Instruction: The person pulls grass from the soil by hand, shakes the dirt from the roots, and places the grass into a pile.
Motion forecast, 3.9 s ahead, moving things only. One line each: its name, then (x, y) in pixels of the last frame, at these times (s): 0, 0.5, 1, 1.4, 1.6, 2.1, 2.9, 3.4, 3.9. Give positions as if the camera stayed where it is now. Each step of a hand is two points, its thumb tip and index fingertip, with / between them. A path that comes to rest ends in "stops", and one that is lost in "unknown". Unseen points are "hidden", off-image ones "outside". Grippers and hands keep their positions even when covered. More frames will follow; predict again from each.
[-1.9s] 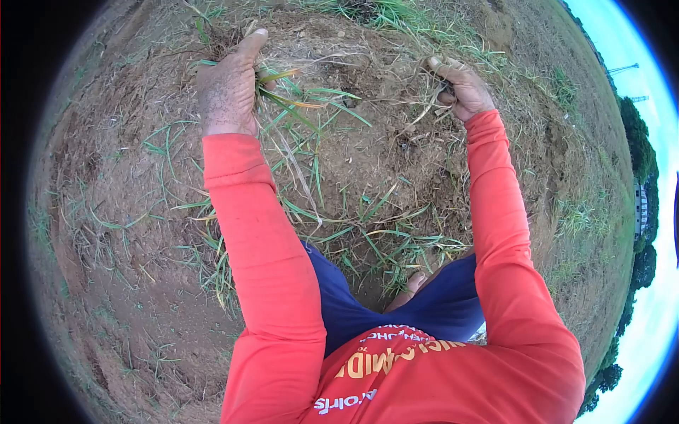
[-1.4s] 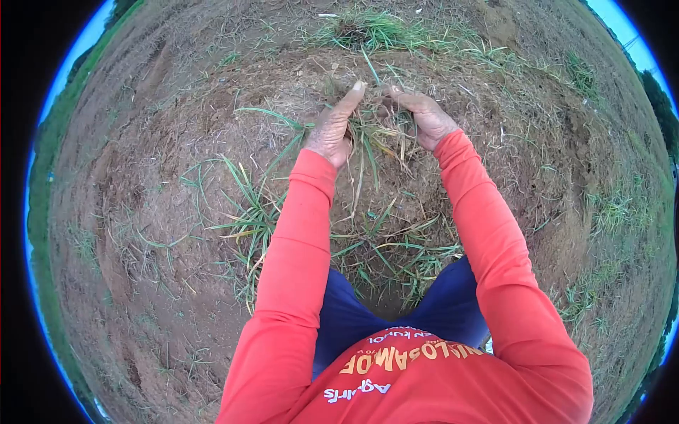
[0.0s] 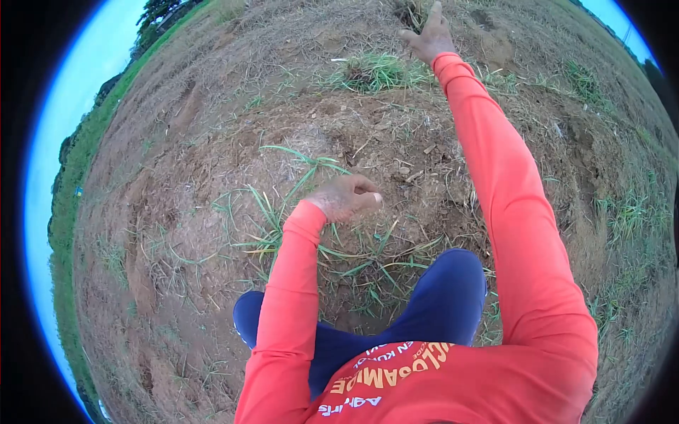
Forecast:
slender long-bladed grass plant: (315, 162) (315, 162) (315, 162) (315, 148) (312, 148) (313, 151) (278, 125) (274, 158) (217, 193)
left hand: (378, 199)/(372, 193) (218, 174)/(223, 174) (225, 180)/(226, 171) (215, 211)/(219, 207) (216, 213)/(220, 210) (210, 212)/(211, 209) (227, 205)/(229, 201) (234, 195)/(248, 197) (218, 186)/(225, 181)
right hand: (414, 22)/(436, 9) (369, 179)/(375, 177) (297, 173)/(298, 161) (316, 169)/(317, 159) (309, 168)/(313, 162) (314, 170)/(319, 166) (273, 122)/(284, 121) (274, 157)/(281, 155) (213, 201)/(220, 175)

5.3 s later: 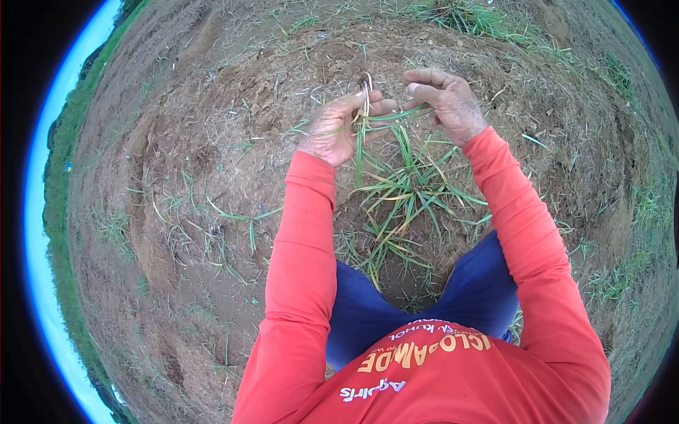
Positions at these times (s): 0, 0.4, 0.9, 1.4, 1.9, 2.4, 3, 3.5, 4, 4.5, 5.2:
slender long-bladed grass plant: (364, 112) (338, 116) (298, 137) (271, 154) (264, 158) (269, 160) (274, 156) (294, 146) (292, 149) (282, 152) (282, 157)
left hand: (362, 92)/(378, 94) (340, 92)/(345, 90) (294, 83)/(292, 102) (257, 99)/(258, 116) (245, 104)/(250, 120) (247, 106)/(251, 121) (258, 104)/(262, 118) (276, 92)/(280, 106) (273, 94)/(278, 107) (272, 98)/(278, 110) (276, 107)/(282, 119)
right hand: (414, 89)/(408, 78) (428, 108)/(429, 100) (407, 167)/(421, 167) (402, 173)/(415, 176) (411, 171)/(423, 172) (412, 182)/(418, 179) (422, 183)/(426, 180) (438, 136)/(439, 144) (419, 170)/(438, 164) (409, 195)/(423, 192) (414, 204)/(426, 204)

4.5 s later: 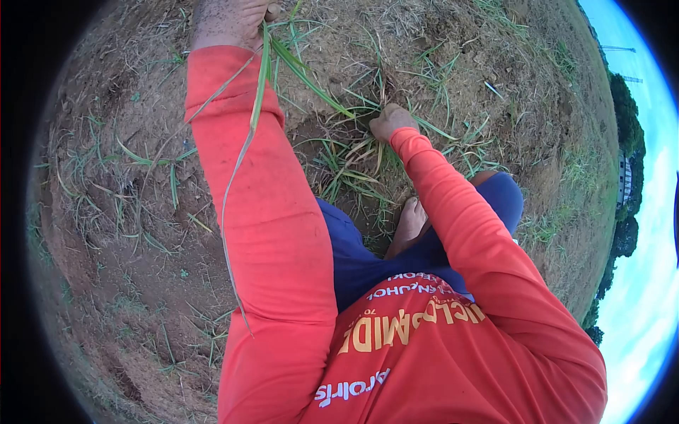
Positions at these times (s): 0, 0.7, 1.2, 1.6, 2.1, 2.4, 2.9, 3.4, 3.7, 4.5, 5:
slender long-bladed grass plant: (266, 32) (265, 38) (282, 40) (274, 44) (286, 46) (283, 53) (284, 44) (290, 42) (303, 27) (375, 39) hidden
large leafy grass clump: (380, 117) (383, 122) (395, 118) (409, 118) (429, 78) (484, 37) (458, 49) (441, 86) (479, 32) (441, 26) (419, 31)
left hand: outside outside outside outside outside outside outside outside/(294, 5) outside/(307, 13) outside/(398, 3) (389, 8)/(389, 12)
right hand: (373, 122)/(385, 120) (377, 131)/(388, 133) (396, 132)/(406, 131) (420, 137)/(429, 133) (448, 78)/(455, 90) (484, 39)/(488, 58) (443, 55)/(445, 57) (422, 74)/(430, 67) (459, 23)/(454, 34) (439, 12)/(424, 10) (419, 24)/(411, 24)

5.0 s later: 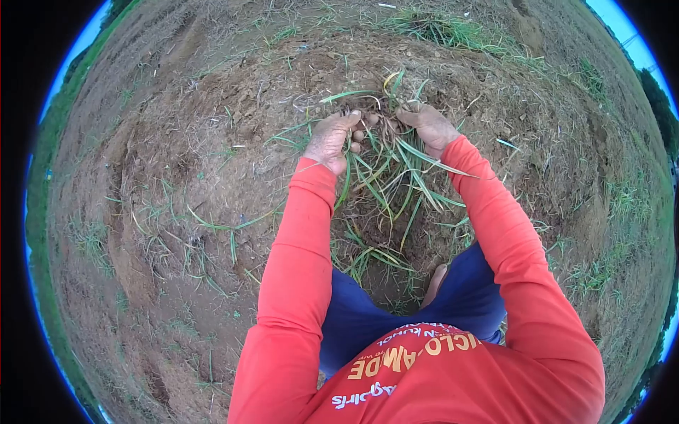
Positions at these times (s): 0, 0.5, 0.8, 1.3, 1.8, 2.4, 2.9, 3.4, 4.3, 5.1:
large leafy grass clump: (382, 127) (327, 137) (288, 135) (269, 146) (271, 154) (279, 149) (278, 151) (283, 150) (319, 144) (307, 150)
left hand: (360, 110)/(363, 113) (329, 106)/(325, 109) (290, 90)/(269, 89) (264, 103)/(258, 95) (263, 105)/(260, 106) (275, 99)/(272, 99) (274, 106)/(271, 107) (286, 103)/(282, 97) (335, 111)/(326, 124) (319, 110)/(307, 100)
right hand: (396, 112)/(390, 114) (391, 133)/(387, 122) (396, 163)/(386, 147) (389, 154)/(392, 147) (402, 150)/(405, 146) (421, 131)/(419, 118) (403, 150)/(400, 142) (417, 117)/(419, 116) (429, 144)/(422, 136) (433, 137)/(437, 139)

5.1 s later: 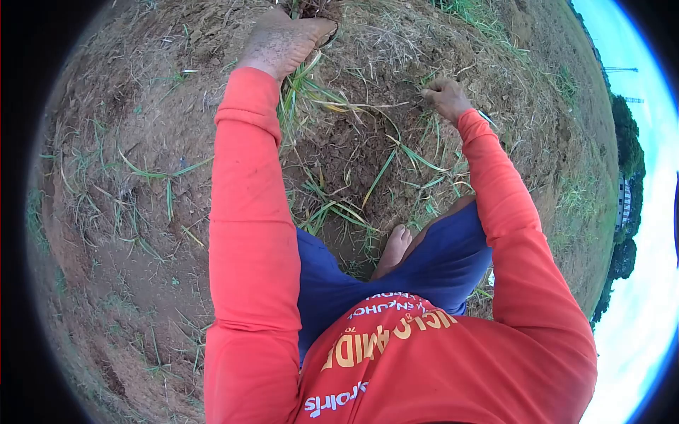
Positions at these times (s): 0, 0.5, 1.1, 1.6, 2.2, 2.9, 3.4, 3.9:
large leafy grass clump: (297, 72) (306, 73) (314, 74) (311, 72) (317, 73) (310, 77) (320, 74) (356, 79)
small grass tuft with roots: (436, 125) (436, 125) (428, 116) (424, 114) (435, 113) (449, 117) (495, 100) (470, 86)
left hand: (334, 23)/(312, 12) (342, 22)/(322, 14) (348, 28)/(326, 21) (349, 24)/(333, 21) (351, 23)/(335, 18) (344, 29)/(323, 24) (355, 26)/(336, 31) (392, 57)/(373, 53)
right hand: (424, 93)/(425, 95) (432, 91)/(432, 92) (424, 122)/(423, 111) (424, 117)/(424, 110) (432, 118)/(437, 110) (448, 121)/(452, 119) (499, 92)/(499, 99) (470, 88)/(465, 89)

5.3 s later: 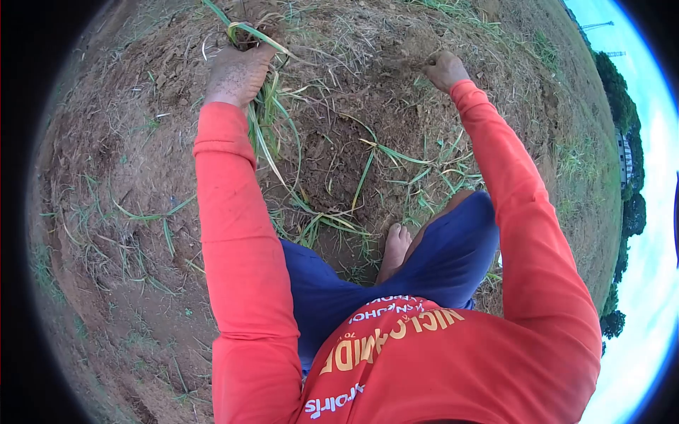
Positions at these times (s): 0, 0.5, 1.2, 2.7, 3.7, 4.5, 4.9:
large leafy grass clump: (262, 90) (335, 95) (291, 96) (288, 91) (319, 99) (249, 121) (240, 132)
small grass tuft with roots: (422, 64) (369, 48) hidden hidden hidden hidden hidden
small grass sprig: hidden hidden (393, 90) (444, 73) (377, 70) hidden hidden
left hand: (285, 46)/(273, 55) (356, 67)/(334, 60) (318, 51)/(302, 62) (312, 45)/(295, 58) (359, 69)/(346, 60) (274, 84)/(265, 90) (267, 90)/(260, 81)
right hand: (421, 70)/(423, 70) (372, 56)/(364, 49) (395, 100)/(395, 94) (433, 77)/(437, 76) (381, 80)/(380, 79) (375, 152)/(379, 142) (383, 152)/(384, 148)

